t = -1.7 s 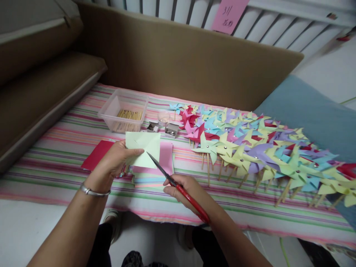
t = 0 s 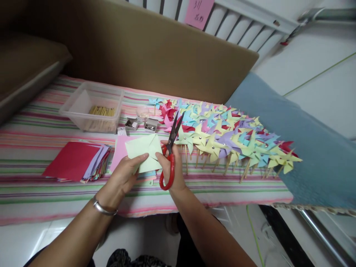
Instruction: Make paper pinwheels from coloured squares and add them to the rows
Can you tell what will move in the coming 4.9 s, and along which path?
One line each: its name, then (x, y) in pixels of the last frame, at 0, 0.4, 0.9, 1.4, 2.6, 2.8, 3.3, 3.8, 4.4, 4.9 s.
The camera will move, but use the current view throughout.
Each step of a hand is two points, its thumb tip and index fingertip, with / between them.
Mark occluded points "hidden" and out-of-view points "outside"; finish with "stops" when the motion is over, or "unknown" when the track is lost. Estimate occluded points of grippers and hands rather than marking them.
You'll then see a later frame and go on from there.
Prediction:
pale green pinwheel paper: (145, 154) (126, 148) (114, 144) hidden (142, 169) (147, 167) (140, 149) (110, 143) stops
red-handled scissors: (169, 149) (159, 159) (147, 177) (146, 177) (166, 157) (166, 155) (163, 150) (144, 175) (141, 177) (140, 178)
left hand: (150, 154)/(150, 151) (133, 148)/(131, 142) (119, 145)/(115, 147) unknown
right hand: (158, 153)/(161, 144) (152, 165)/(152, 154) (141, 183)/(144, 184) (140, 183)/(143, 185) (156, 166)/(156, 151) (157, 165)/(156, 152) (152, 156)/(154, 146) (139, 183)/(139, 178) (136, 184)/(138, 181) (135, 184)/(136, 183)

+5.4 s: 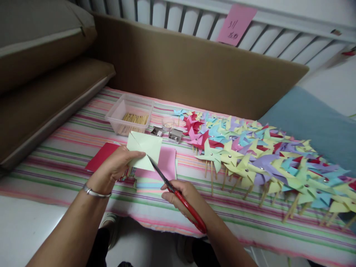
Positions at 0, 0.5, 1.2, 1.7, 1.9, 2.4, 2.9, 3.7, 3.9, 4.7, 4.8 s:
pale green pinwheel paper: (144, 151) (142, 149) (132, 177) outside hidden outside hidden hidden hidden outside hidden
red-handled scissors: (174, 190) (173, 190) (187, 183) outside stops
left hand: (148, 154)/(147, 150) (145, 152)/(144, 146) (133, 184)/(137, 177) unknown
right hand: (161, 194)/(161, 193) (162, 194)/(163, 193) (188, 198)/(186, 182) outside unknown

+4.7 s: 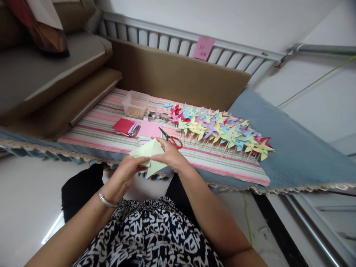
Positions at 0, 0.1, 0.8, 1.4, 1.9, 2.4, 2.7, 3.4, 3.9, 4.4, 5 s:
pale green pinwheel paper: (151, 156) (151, 155) (152, 155) (149, 154) (139, 150) (145, 151) (146, 151) (146, 153) (154, 160) (158, 153) (151, 152)
left hand: (151, 157)/(150, 151) (152, 156)/(151, 150) (152, 158)/(154, 153) (150, 156)/(150, 154) (140, 150)/(139, 150) (147, 154)/(145, 152) (150, 155)/(148, 153) (149, 156)/(148, 153) (154, 164)/(155, 163) (153, 153)/(153, 149) (151, 152)/(150, 150)
right hand: (151, 157)/(150, 138) (151, 157)/(151, 138) (153, 154)/(153, 139) (149, 154)/(150, 138) (157, 161)/(150, 155) (149, 159)/(148, 161) (150, 156)/(150, 159) (153, 154)/(152, 149) (154, 162)/(148, 142) (158, 151)/(159, 138) (158, 150)/(161, 137)

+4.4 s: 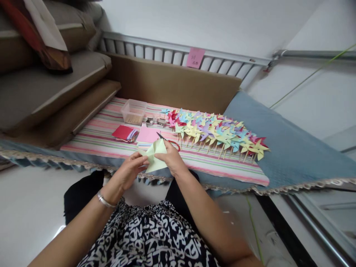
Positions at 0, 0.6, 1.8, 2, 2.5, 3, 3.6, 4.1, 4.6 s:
pale green pinwheel paper: (154, 156) (148, 155) (147, 158) (147, 158) (146, 158) (153, 166) (154, 158) (148, 154) (145, 153)
left hand: (149, 156)/(150, 153) (148, 155)/(147, 153) (150, 159)/(150, 155) (150, 160)/(151, 156) (150, 160)/(150, 156) (154, 169)/(153, 168) (152, 157)/(152, 155) (149, 154)/(148, 152) (145, 153)/(144, 152)
right hand: (154, 154)/(156, 142) (155, 153)/(157, 141) (152, 159)/(151, 160) (151, 159)/(152, 160) (151, 160)/(152, 158) (156, 166)/(146, 152) (154, 156)/(156, 145) (157, 154)/(158, 143) (158, 164)/(152, 160)

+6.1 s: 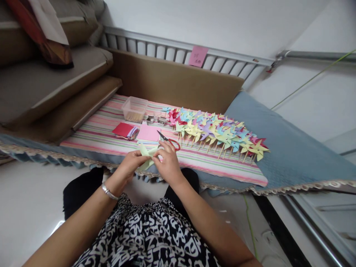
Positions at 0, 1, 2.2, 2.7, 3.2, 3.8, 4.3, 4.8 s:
pale green pinwheel paper: (149, 156) (149, 150) (117, 107) (119, 108) (121, 109) (133, 112) (137, 113) (137, 114)
small metal pin: hidden hidden hidden hidden (150, 119) (151, 136) stops
left hand: (152, 158)/(151, 155) (152, 149)/(152, 149) (120, 110)/(121, 107) unknown
right hand: (154, 157)/(153, 158) (151, 151)/(153, 142) (147, 120)/(150, 119) (146, 120)/(149, 120) (150, 120)/(149, 121) (152, 137)/(152, 137) (152, 132)/(150, 132) (151, 134)/(149, 135)

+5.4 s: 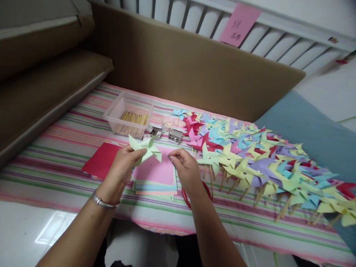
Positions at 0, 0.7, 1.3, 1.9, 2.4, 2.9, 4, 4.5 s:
pale green pinwheel paper: (146, 149) (164, 155) (162, 156) (164, 158) (164, 158) (164, 158) (164, 159) (153, 150)
left hand: (150, 149)/(147, 148) (170, 156)/(168, 152) (168, 157)/(167, 154) (168, 158)/(168, 155) (170, 159)/(167, 155) (170, 158)/(167, 154) (169, 158)/(167, 156) (156, 150)/(156, 148)

